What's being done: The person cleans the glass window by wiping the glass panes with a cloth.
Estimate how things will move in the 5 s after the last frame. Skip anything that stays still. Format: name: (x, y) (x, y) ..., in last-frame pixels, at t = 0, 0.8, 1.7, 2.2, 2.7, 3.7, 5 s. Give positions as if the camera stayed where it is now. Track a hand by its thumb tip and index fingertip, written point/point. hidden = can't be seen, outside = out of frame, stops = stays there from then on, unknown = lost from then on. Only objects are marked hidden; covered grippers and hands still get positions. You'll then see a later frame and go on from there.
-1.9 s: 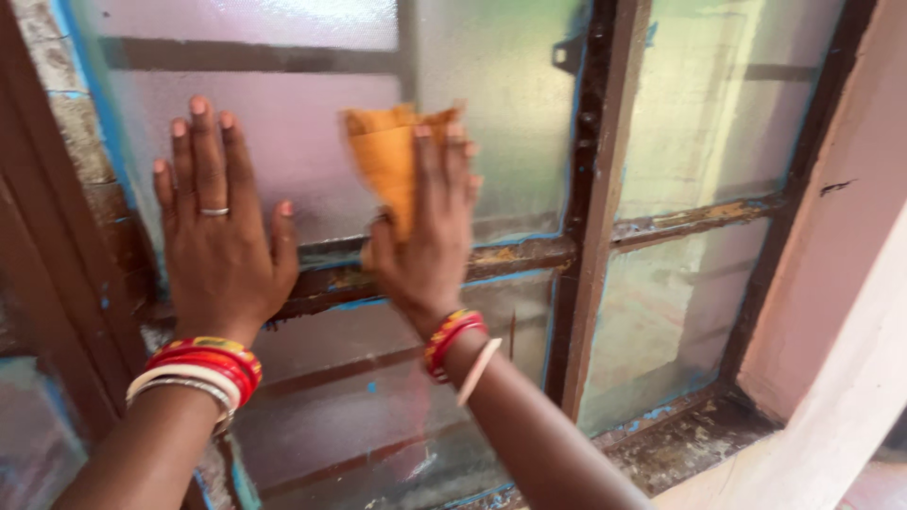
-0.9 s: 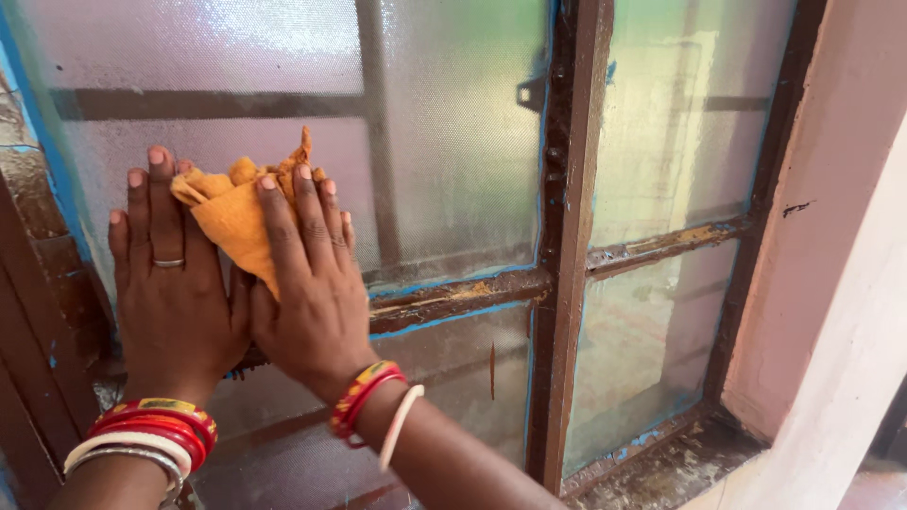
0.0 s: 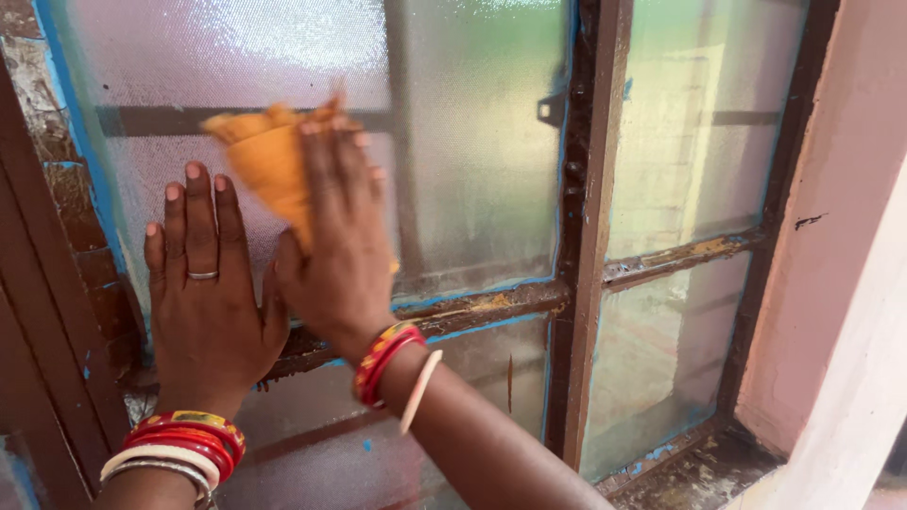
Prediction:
orange cloth: (281, 167) (237, 130) (373, 126) (361, 149) (358, 161) (411, 176) (282, 174)
left hand: (277, 260)/(216, 181) (267, 263)/(211, 185) (272, 261)/(215, 184) (275, 262)/(220, 189) (280, 263)/(224, 190) (265, 226)/(187, 164) (244, 231)/(168, 154)
right hand: (305, 225)/(318, 121) (275, 191)/(271, 90) (385, 183)/(396, 99) (385, 196)/(380, 116) (387, 208)/(376, 132) (419, 216)/(439, 152) (334, 218)/(308, 134)

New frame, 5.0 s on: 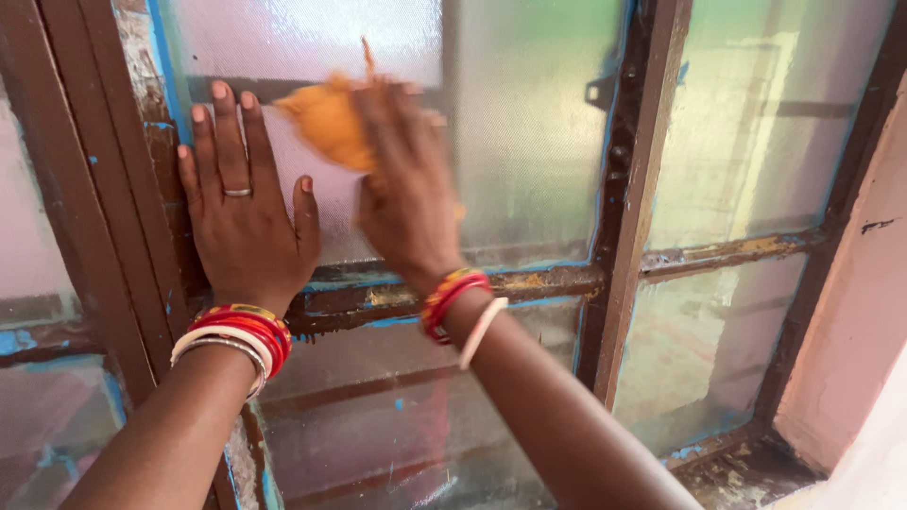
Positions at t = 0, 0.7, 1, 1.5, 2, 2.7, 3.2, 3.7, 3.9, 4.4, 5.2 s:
orange cloth: (340, 125) outside outside outside outside (225, 122) (177, 97) outside outside outside (343, 214)
left hand: (304, 177)/(242, 99) (302, 172)/(238, 95) (303, 178)/(242, 101) (298, 174)/(234, 93) (298, 176)/(233, 97) (275, 215)/(176, 124) (305, 225)/(219, 138) (321, 228)/(281, 141) (321, 230)/(281, 142) (327, 230)/(285, 144) (316, 240)/(250, 140)
right hand: (384, 172)/(366, 86) (414, 44)/outside (272, 54)/outside (563, 21)/outside outside (257, 156)/(163, 80) (197, 128)/(122, 32) outside outside outside (371, 237)/(303, 195)

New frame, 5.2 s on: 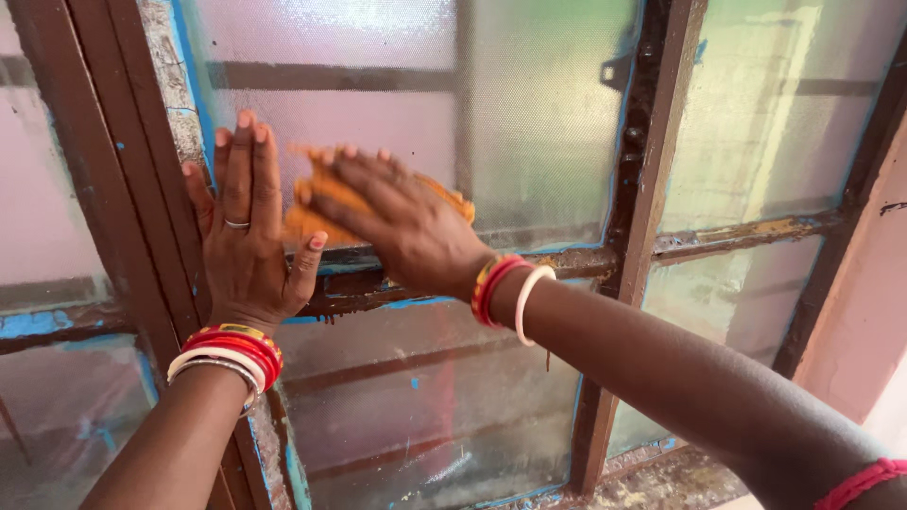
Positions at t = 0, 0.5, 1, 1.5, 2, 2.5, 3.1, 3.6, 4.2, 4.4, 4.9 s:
orange cloth: (347, 203) (320, 186) (383, 254) (452, 244) (483, 85) (508, 166) (575, 67) (630, 21) (666, 148) (691, 128) outside
left hand: (322, 228)/(258, 132) (333, 244)/(270, 140) (340, 213)/(281, 131) (360, 202)/(308, 127) (375, 195)/(334, 126) (389, 191)/(350, 122) (467, 199)/(445, 127) (474, 194)/(453, 127) (471, 191)/(450, 122) (469, 191)/(450, 122) (480, 194)/(464, 118)
right hand: (374, 225)/(310, 185) (323, 228)/(278, 181) (396, 306)/(345, 264) (454, 286)/(408, 263) (515, 91)/(468, 64) (519, 172)/(476, 161) (603, 79)/(558, 52) (666, 11)/outside (667, 186)/(699, 121) (671, 163)/(731, 94) (685, 3)/outside

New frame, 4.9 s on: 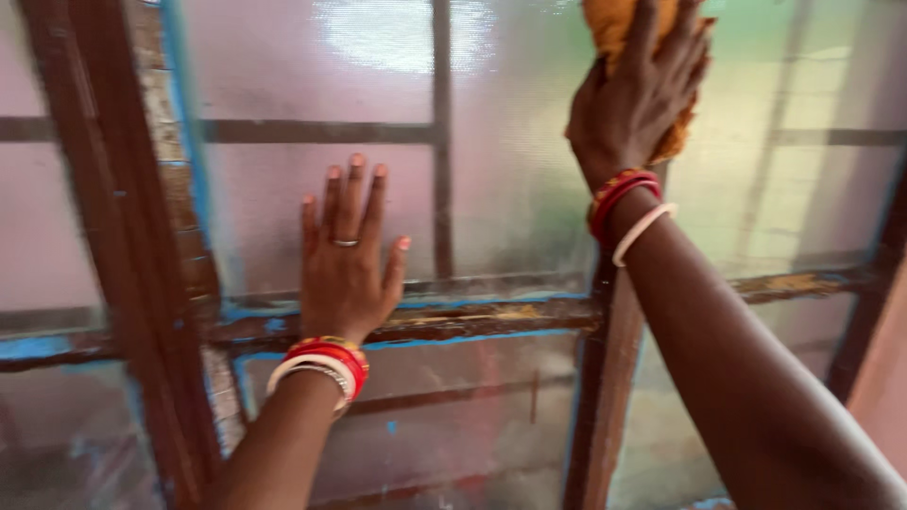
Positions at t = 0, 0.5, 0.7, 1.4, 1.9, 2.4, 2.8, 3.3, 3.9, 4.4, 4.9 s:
orange cloth: (631, 35) (550, 27) (458, 56) (505, 21) (358, 36) (250, 63) (256, 189) (253, 267) (306, 204) (340, 107) (328, 279)
left hand: (402, 237)/(380, 169) (397, 235)/(374, 168) (397, 238)/(374, 170) (402, 238)/(380, 172) (405, 240)/(365, 178) (338, 229)/(284, 176) (271, 272)/(189, 215) (283, 318)/(201, 233) (280, 295)/(219, 230) (266, 256)/(209, 213) (255, 230)/(195, 167)
right hand: (610, 64)/outside (524, 54)/outside (444, 87)/(440, 9) (493, 47)/outside (269, 33)/(284, 1) (247, 99)/(208, 27) (246, 259)/(191, 208) (273, 341)/(214, 290) (340, 224)/(276, 204) (367, 132)/(303, 82) (332, 332)/(279, 287)

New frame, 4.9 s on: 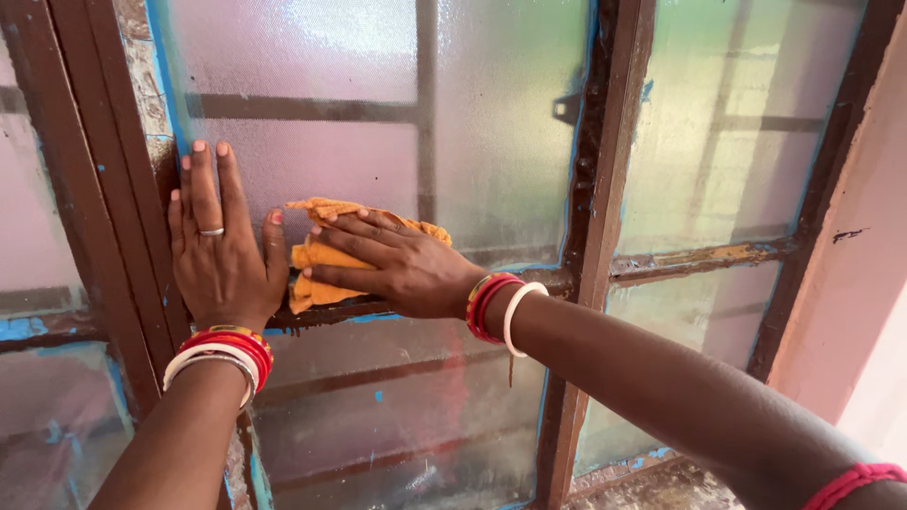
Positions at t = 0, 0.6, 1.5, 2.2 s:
orange cloth: (347, 252) (527, 48) (405, 272) (335, 322)
left hand: (274, 207)/(217, 144) (276, 207)/(223, 146) (284, 209)/(231, 150) (282, 215)/(254, 154)
right hand: (350, 302)/(304, 259) (533, 81)/(522, 20) (423, 289)/(368, 278) (346, 361)/(286, 343)

